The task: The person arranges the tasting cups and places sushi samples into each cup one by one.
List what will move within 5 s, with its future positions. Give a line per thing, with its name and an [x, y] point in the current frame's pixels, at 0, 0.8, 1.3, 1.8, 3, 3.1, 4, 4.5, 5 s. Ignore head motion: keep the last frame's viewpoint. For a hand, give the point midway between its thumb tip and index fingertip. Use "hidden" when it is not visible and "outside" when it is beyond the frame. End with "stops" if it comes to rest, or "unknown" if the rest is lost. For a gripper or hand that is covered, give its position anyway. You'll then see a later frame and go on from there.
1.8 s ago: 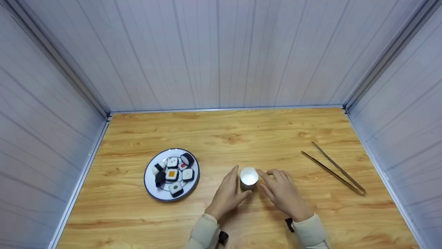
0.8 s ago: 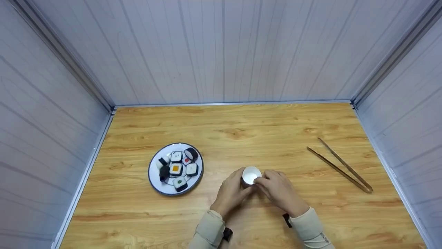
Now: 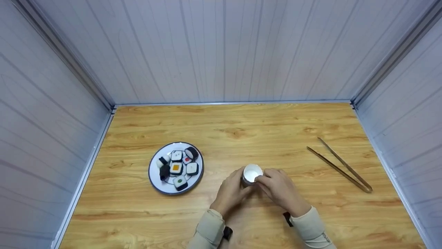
patterned paper tasting cup: [253, 174] [235, 133] [228, 135] stops
patterned paper tasting cup: hidden [252, 176] [252, 176] [252, 176] [251, 176] [251, 176] [253, 172] [257, 147] [245, 132]
right hand: [254, 182] [238, 140] [229, 139] [231, 134] [253, 185] [253, 185] [255, 181] [256, 156] [245, 138]

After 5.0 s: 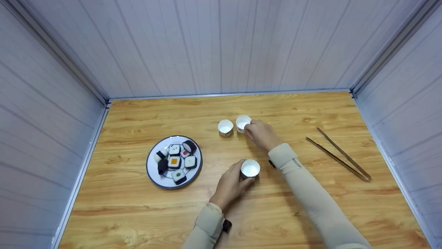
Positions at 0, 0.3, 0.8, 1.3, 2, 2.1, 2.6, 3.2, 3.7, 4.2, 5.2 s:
green paper tasting cup: [251, 169] [251, 169] [251, 169] [251, 169] [249, 168] [250, 168] [250, 168] [251, 165] [263, 138] [259, 123] [257, 125]
right hand: [243, 130] [242, 130] [244, 130] [253, 149] [254, 176] [254, 177] [253, 177] [253, 173] [262, 146] [258, 129] [258, 141]

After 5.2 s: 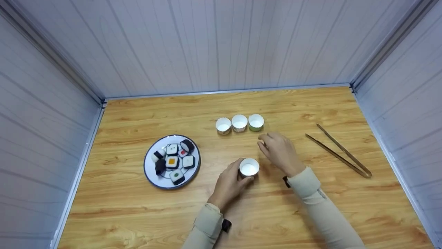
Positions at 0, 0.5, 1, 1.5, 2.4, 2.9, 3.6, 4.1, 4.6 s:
patterned paper tasting cup: [249, 167] [249, 167] [249, 167] [250, 167] [275, 128] [273, 122] stops
right hand: [257, 140] [252, 174] [251, 175] [252, 174] [273, 138] [271, 128] [269, 136] [256, 168] [251, 176]

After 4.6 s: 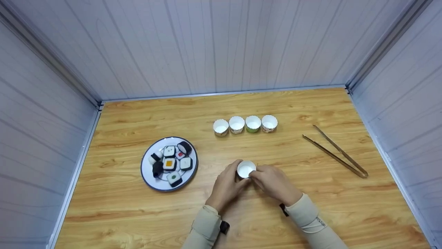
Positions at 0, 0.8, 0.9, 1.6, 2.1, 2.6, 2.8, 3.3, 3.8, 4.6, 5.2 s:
green paper tasting cup: [247, 169] [248, 166] [247, 161] [223, 142] stops
patterned paper tasting cup: hidden hidden hidden [246, 170] [246, 170] [246, 170] [246, 170] [246, 170] [247, 169] [243, 141] [240, 141]
right hand: [249, 177] [251, 172] [250, 167] [227, 146] [223, 145] [241, 152] [248, 166] [250, 178] [250, 177] [245, 147] [242, 146]

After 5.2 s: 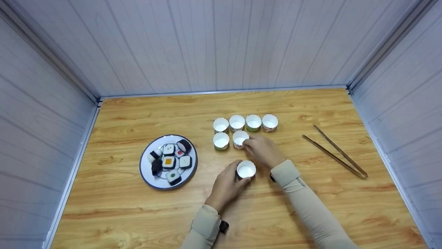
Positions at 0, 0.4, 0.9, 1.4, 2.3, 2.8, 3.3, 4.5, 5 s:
patterned paper tasting cup: [246, 170] [246, 170] [246, 170] [246, 170] [246, 168] [259, 148] [258, 139] stops
right hand: [242, 145] [242, 144] [249, 159] [249, 178] [249, 176] [259, 157] [258, 146] [253, 165] [248, 177]

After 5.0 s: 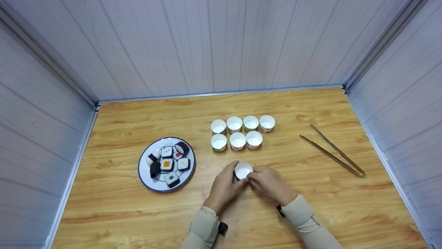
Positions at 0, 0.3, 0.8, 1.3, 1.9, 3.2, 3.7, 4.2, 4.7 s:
green paper tasting cup: [243, 171] [246, 169] [270, 142] [271, 137] stops
left hand: [240, 168] [239, 168] [237, 174] [237, 176] [235, 176] [171, 174] [145, 182] stops
right hand: [246, 178] [249, 176] [269, 152] [270, 145] [270, 145] [281, 163] [312, 152] [328, 151] [331, 152]

